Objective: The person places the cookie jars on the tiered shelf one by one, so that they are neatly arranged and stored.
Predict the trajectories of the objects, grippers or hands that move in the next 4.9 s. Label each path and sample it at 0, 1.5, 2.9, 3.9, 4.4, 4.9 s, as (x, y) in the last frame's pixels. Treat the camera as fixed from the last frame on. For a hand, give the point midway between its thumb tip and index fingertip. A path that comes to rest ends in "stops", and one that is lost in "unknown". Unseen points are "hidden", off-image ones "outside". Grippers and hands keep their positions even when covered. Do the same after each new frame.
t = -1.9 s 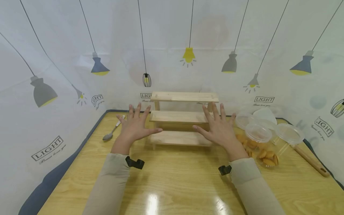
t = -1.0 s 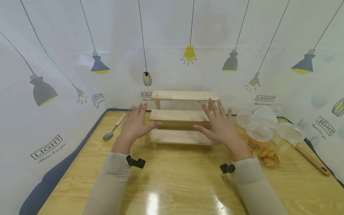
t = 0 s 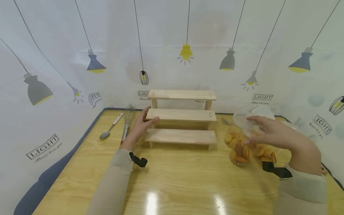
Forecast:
tall clear jar with brown and golden cookies: (246, 143) (224, 119) (177, 81) (172, 74) stops
right hand: (242, 127) (230, 109) (174, 70) (170, 87) (172, 86) (175, 77)

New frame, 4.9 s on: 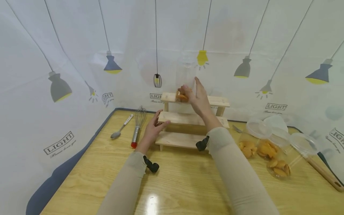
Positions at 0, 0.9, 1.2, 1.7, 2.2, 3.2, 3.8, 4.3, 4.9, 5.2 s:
tall clear jar with golden cookies: (291, 157) (291, 157) (291, 157) (291, 157) (291, 157) (272, 153) (268, 150) (256, 141) (244, 119) (238, 107)
right hand: (190, 82) (203, 87) (228, 94) (303, 124) (289, 147) (268, 149) (265, 145) (253, 133) (241, 112) (234, 102)

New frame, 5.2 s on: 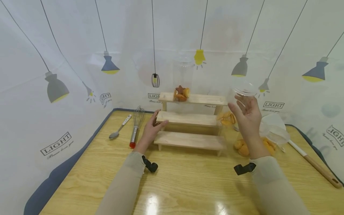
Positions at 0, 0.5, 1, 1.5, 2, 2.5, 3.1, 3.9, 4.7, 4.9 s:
tall clear jar with golden cookies: (235, 106) (225, 88) (217, 83) (214, 81) stops
right hand: (232, 100) (224, 82) (214, 79) (212, 81) (211, 85) (211, 86) (219, 80) (235, 88) (253, 105) (252, 114)

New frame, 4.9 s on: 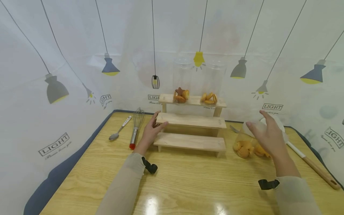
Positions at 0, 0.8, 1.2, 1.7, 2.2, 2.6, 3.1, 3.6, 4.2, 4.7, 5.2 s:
medium clear jar with round cookies: (248, 140) (245, 141) (244, 142) (247, 140) (239, 134) (222, 125) (201, 116) (186, 111) stops
right hand: (251, 115) (241, 137) (238, 142) (242, 139) (234, 136) (219, 127) (199, 118) (186, 111) (187, 110) (187, 111) (191, 109)

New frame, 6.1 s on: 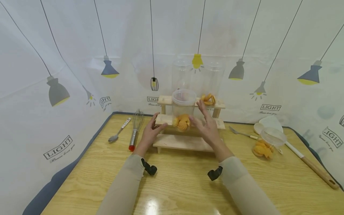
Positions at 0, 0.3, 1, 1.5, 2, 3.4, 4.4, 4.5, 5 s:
short clear jar with orange cookies: (268, 143) (268, 143) (268, 143) (268, 143) (268, 143) (265, 144) (264, 132) (263, 129) (242, 121)
right hand: (195, 108) (201, 110) (231, 115) (266, 127) (271, 138) (263, 141) (259, 131) (258, 128) (239, 120)

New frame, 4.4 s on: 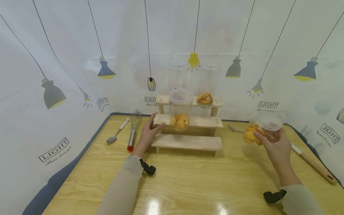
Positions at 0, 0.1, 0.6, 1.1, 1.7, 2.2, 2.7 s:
short clear jar with orange cookies: (261, 129) (260, 126) (240, 118) (215, 118) (208, 116) stops
right hand: (257, 128) (255, 126) (237, 118) (214, 116) (208, 116) (209, 114) (210, 114)

